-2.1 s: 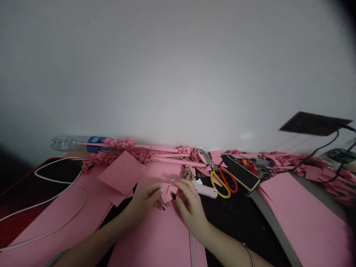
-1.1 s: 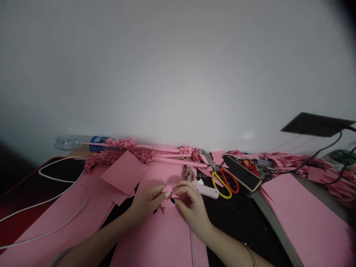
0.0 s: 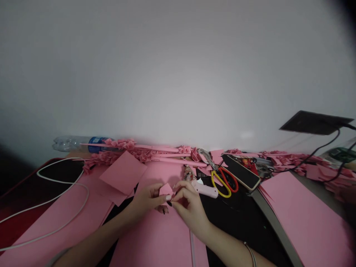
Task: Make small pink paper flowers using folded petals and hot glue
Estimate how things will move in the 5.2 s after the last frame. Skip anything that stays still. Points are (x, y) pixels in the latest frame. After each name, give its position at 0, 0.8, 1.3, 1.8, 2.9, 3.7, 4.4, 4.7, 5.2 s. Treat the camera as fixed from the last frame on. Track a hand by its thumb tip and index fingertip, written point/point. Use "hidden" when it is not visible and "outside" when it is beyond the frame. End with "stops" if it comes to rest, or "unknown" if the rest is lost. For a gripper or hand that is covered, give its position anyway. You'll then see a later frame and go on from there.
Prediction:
small folded pink paper: (166, 193) (167, 195) (168, 196) (169, 196) (172, 195) (174, 196) (174, 203) (173, 202) (174, 198)
left hand: (173, 196)/(170, 198) (172, 199)/(171, 203) (174, 203)/(176, 205) (174, 199)/(175, 204) (170, 192)/(172, 187) (175, 202)/(179, 199) (177, 207)/(181, 211) (179, 207)/(181, 209) (172, 199)/(178, 200)
right hand: (172, 199)/(174, 206) (176, 195)/(179, 208) (173, 197)/(179, 208) (179, 193)/(178, 204) (182, 189)/(181, 199) (177, 195)/(175, 193) (179, 196)/(180, 200) (176, 198)/(178, 204) (173, 199)/(174, 204)

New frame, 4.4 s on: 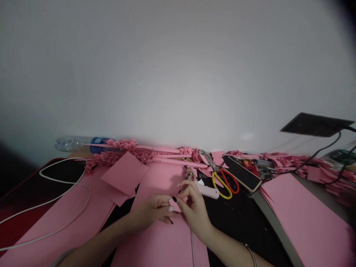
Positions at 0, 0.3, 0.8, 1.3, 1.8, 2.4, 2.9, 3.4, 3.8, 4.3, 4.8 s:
small folded pink paper: (175, 204) (174, 203) (175, 199) (175, 197) (177, 197) (176, 198) (176, 198) (176, 198) (176, 198) (175, 197) (173, 192)
left hand: (178, 208)/(182, 212) (179, 208)/(182, 210) (173, 200)/(178, 201) (174, 196)/(176, 203) (174, 197)/(171, 203) (174, 195)/(167, 199) (174, 197)/(168, 200) (176, 204)/(167, 201) (174, 200)/(166, 202) (172, 196)/(167, 201) (167, 191)/(165, 196)
right hand: (180, 197)/(181, 201) (176, 199)/(179, 205) (174, 200)/(175, 205) (175, 199)/(175, 201) (177, 194)/(178, 198) (175, 195)/(177, 201) stops

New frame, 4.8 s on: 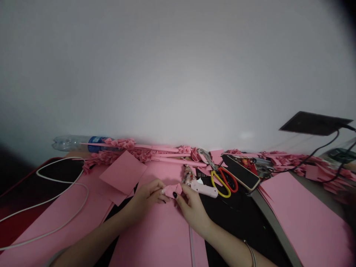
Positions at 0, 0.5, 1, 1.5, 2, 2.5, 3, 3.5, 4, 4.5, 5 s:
small folded pink paper: (172, 191) (172, 194) (171, 197) (169, 200) (168, 201) (171, 204) (169, 200) (172, 207) (171, 202) (170, 199) (172, 206)
left hand: (166, 189)/(164, 195) (169, 193)/(168, 189) (173, 200)/(175, 202) (173, 205)/(173, 209) (173, 206)/(173, 212) (174, 210)/(173, 214) (173, 204)/(174, 209) (177, 210)/(177, 214) (177, 206)/(177, 210) (177, 200)/(174, 206) (176, 209)/(176, 214)
right hand: (175, 193)/(174, 200) (177, 190)/(183, 200) (173, 195)/(179, 202) (173, 197)/(182, 207) (172, 198)/(183, 208) (180, 191)/(182, 204) (175, 196)/(175, 196) (172, 199)/(173, 204) (174, 195)/(172, 202) (180, 192)/(168, 197) (175, 195)/(177, 201)

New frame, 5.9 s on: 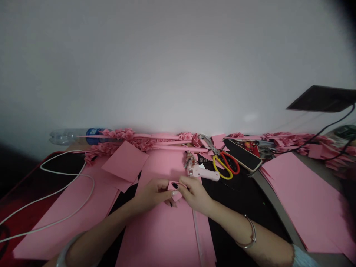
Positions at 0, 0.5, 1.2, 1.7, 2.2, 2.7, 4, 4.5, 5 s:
small folded pink paper: (175, 190) (174, 185) (172, 179) (173, 179) (174, 177) (172, 182) stops
left hand: (179, 193)/(181, 196) (175, 185)/(173, 188) (172, 178)/(169, 185) (172, 180)/(171, 186) (172, 180)/(172, 182) (175, 187)/(172, 189) (174, 188)/(175, 186) (174, 183)/(172, 182) (174, 183)/(165, 175)
right hand: (175, 184)/(185, 193) (179, 179)/(184, 189) (179, 180)/(182, 177) (180, 180)/(181, 179) (178, 181)/(180, 179) (179, 182)/(180, 187) (179, 185)/(180, 190) (178, 180)/(180, 194) (177, 180)/(183, 192)

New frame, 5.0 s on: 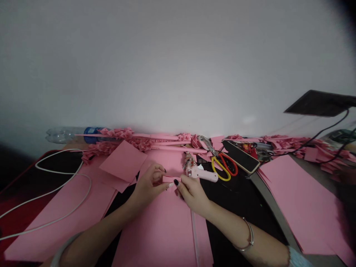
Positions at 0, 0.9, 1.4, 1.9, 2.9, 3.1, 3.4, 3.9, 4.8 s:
small folded pink paper: (171, 182) (171, 185) (173, 182) (176, 190) (176, 198) (174, 188) (172, 187) (171, 182) (171, 183)
left hand: (172, 183)/(164, 175) (175, 193)/(175, 172) (174, 186)/(170, 167) (168, 196)/(166, 200) (173, 206)/(161, 205) (174, 194)/(167, 199) (176, 196)/(176, 194) (174, 184)/(175, 193) (174, 180)/(178, 180)
right hand: (176, 181)/(181, 193) (175, 182)/(184, 190) (175, 182)/(184, 190) (173, 192)/(184, 197) (173, 186)/(187, 196) (176, 182)/(184, 191) (175, 183)/(182, 191) (176, 183)/(173, 171) (178, 182)/(173, 177)

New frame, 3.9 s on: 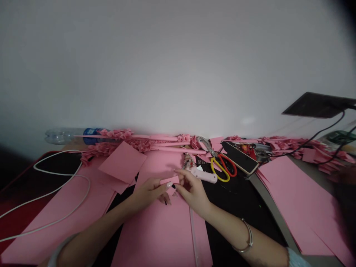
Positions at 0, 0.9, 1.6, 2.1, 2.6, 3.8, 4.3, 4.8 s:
small folded pink paper: (170, 183) (171, 184) (172, 186) (168, 184) (167, 184) (172, 191) (173, 193) (174, 198)
left hand: (173, 184)/(174, 194) (173, 181)/(177, 181) (174, 180)/(176, 182) (171, 175)/(172, 182) (171, 175)/(171, 182) (175, 195)/(164, 205) (176, 195)/(164, 207) (174, 201)/(172, 213)
right hand: (175, 184)/(172, 172) (177, 183)/(173, 178) (179, 181)/(173, 181) (179, 184)/(168, 176) (179, 188)/(165, 176) (175, 185)/(169, 175) (173, 185)/(168, 187) (170, 189)/(174, 196)

